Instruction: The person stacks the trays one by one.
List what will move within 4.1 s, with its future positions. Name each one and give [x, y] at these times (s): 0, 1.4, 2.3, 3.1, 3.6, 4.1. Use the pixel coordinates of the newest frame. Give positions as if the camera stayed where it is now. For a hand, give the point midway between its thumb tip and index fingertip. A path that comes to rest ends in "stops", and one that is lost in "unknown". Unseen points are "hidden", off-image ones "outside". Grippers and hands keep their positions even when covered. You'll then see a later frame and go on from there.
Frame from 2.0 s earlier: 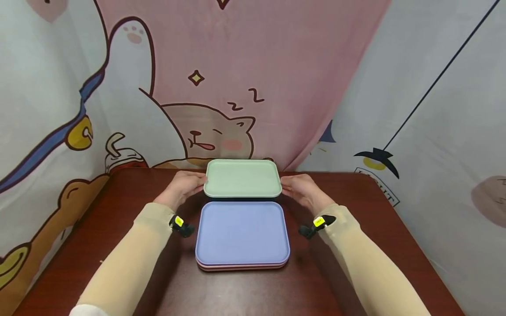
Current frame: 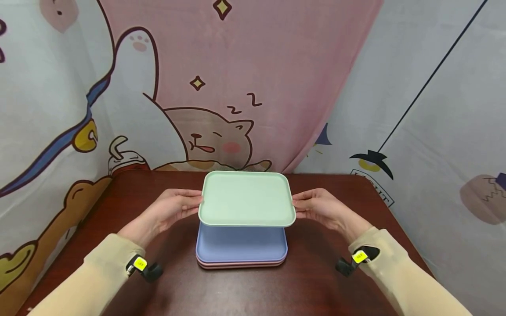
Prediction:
light green tray: [247, 198] [242, 220] [242, 227] stops
left hand: [208, 198] [204, 221] [205, 228] stops
right hand: [296, 203] [292, 224] [291, 230] stops

